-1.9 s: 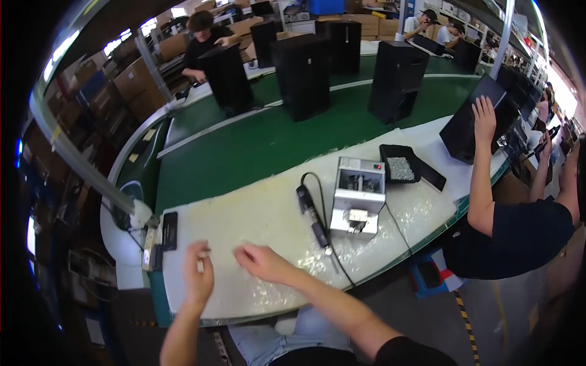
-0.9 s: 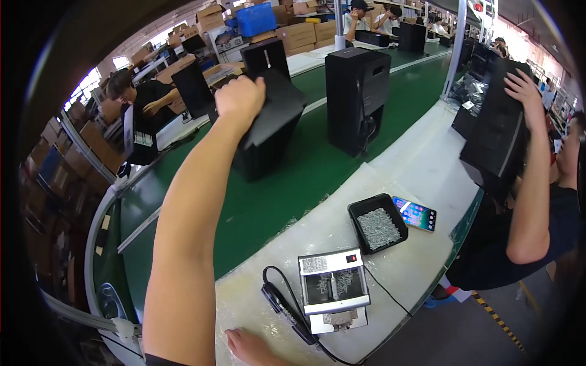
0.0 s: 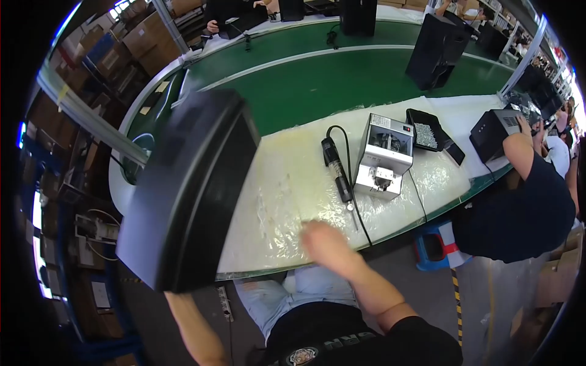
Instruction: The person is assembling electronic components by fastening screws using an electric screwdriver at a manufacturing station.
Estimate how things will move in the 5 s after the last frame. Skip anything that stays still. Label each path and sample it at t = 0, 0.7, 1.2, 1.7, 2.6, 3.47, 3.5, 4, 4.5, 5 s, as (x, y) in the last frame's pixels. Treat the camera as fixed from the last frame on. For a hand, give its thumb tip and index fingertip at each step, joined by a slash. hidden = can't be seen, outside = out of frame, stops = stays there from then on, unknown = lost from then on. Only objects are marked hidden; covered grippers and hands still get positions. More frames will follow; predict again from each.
black speaker cabinet with power cord: (192, 188) (253, 236) (263, 225) (272, 221) (279, 226) (275, 225) (276, 226) (272, 221) (269, 229) (271, 237)
black corded electric screwdriver: (337, 172) (367, 190) (459, 175) (414, 143) (312, 55) (290, 73) (297, 71) (420, 154) (260, 178) (144, 172)
left hand: (152, 264)/(161, 247) (184, 241)/(212, 232) (181, 193)/(192, 198) (292, 184)/(286, 153) (312, 186)/(306, 155) (312, 185)/(304, 154) (311, 185)/(303, 153) (231, 233)/(225, 205) (240, 229)/(233, 205) (245, 228)/(238, 206)
right hand: (304, 235)/(305, 229) (362, 202)/(379, 182) (451, 165)/(475, 151) (387, 141)/(425, 123) (304, 42)/(339, 16) (284, 70)/(316, 29) (285, 66)/(315, 27) (413, 149)/(446, 135) (307, 166)/(354, 65) (156, 173)/(177, 114)

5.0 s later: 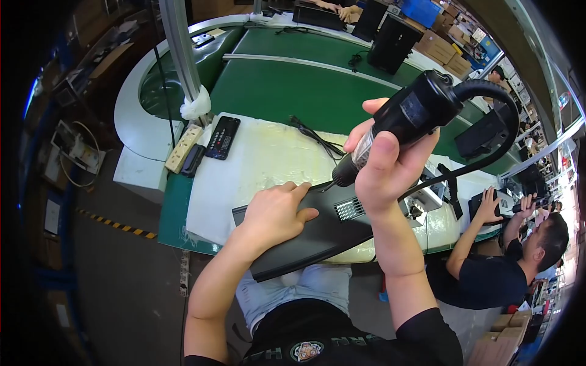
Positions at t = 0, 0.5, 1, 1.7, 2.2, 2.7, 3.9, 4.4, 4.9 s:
black speaker cabinet with power cord: (316, 229) (316, 228) (306, 216) (332, 184) (372, 181) (368, 177) (326, 164) (317, 179) (335, 188)
black corded electric screwdriver: (392, 128) (385, 125) (495, 205) (460, 200) (520, 184) (508, 56) (487, 204) (467, 206) (480, 134)
left hand: (312, 214)/(307, 189) (311, 214)/(305, 188) (205, 185)/(228, 184) (354, 113)/(336, 99) (413, 149)/(397, 115) (417, 151)/(398, 117) (262, 133)/(294, 137) (330, 103)/(309, 123) (331, 185)/(316, 163)
right hand: (389, 136)/(410, 98) (381, 140)/(392, 100) (507, 207)/(521, 193) (456, 198)/(476, 196) (533, 185)/(536, 168) (520, 42)/(521, 34) (489, 201)/(505, 200) (469, 205)/(485, 197) (495, 139)/(499, 119)

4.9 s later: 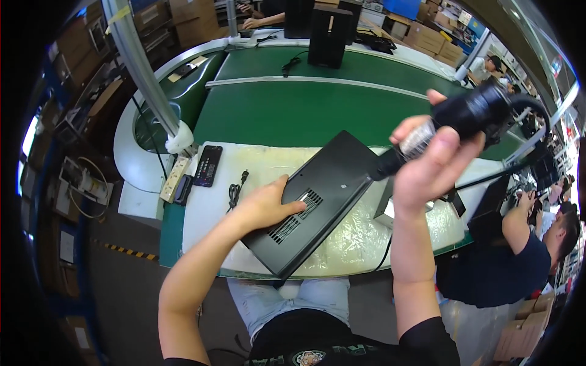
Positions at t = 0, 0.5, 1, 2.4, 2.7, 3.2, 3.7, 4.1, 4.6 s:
black speaker cabinet with power cord: (313, 203) (311, 213) (311, 216) (300, 210) (296, 230) (293, 231) (308, 205) (312, 200) (313, 198)
black corded electric screwdriver: (438, 128) (332, 99) (320, 102) (347, 188) (249, 165) (239, 163) (401, 169) (448, 204) (441, 203)
left hand: (301, 203)/(288, 183) (307, 204)/(290, 191) (306, 206)/(290, 186) (263, 231)/(249, 217) (270, 230)/(254, 216) (271, 230)/(256, 217) (261, 230)/(248, 214) (244, 228)/(238, 212) (248, 226)/(240, 211)
right hand: (455, 132)/(465, 104) (320, 103)/(347, 73) (311, 110)/(334, 77) (376, 216)/(392, 106) (238, 187)/(278, 106) (229, 195)/(257, 125) (418, 183)/(447, 119) (443, 202)/(469, 197) (434, 202)/(461, 196)

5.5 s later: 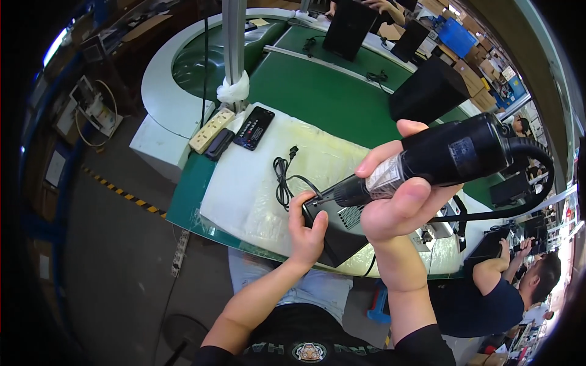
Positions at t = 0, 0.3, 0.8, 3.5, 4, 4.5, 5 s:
black speaker cabinet with power cord: (350, 224) (344, 234) (382, 195) (406, 92) stops
black corded electric screwdriver: (419, 165) (414, 139) (388, 139) (387, 260) (402, 256) (393, 218) (397, 210)
left hand: (325, 214)/(313, 195) (323, 214)/(311, 194) (299, 206)/(288, 184) (318, 121)/(329, 113) (239, 235)/(258, 230) (261, 234)/(282, 232) (264, 234)/(283, 233)
right hand: (428, 185)/(459, 123) (385, 194)/(409, 129) (304, 155)/(366, 100) (363, 229)/(356, 223) (373, 248)/(365, 238) (387, 204)/(392, 199) (333, 161)/(336, 153)

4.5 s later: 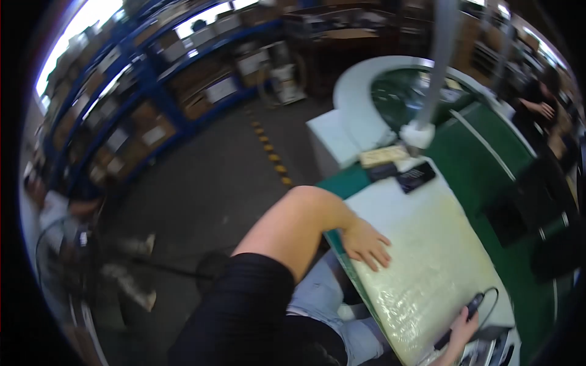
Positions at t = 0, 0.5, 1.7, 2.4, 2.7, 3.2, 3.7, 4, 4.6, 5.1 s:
right hand: (464, 308)/(470, 308) (452, 242)/(458, 237) (427, 239)/(427, 235) (425, 239)/(425, 235) stops

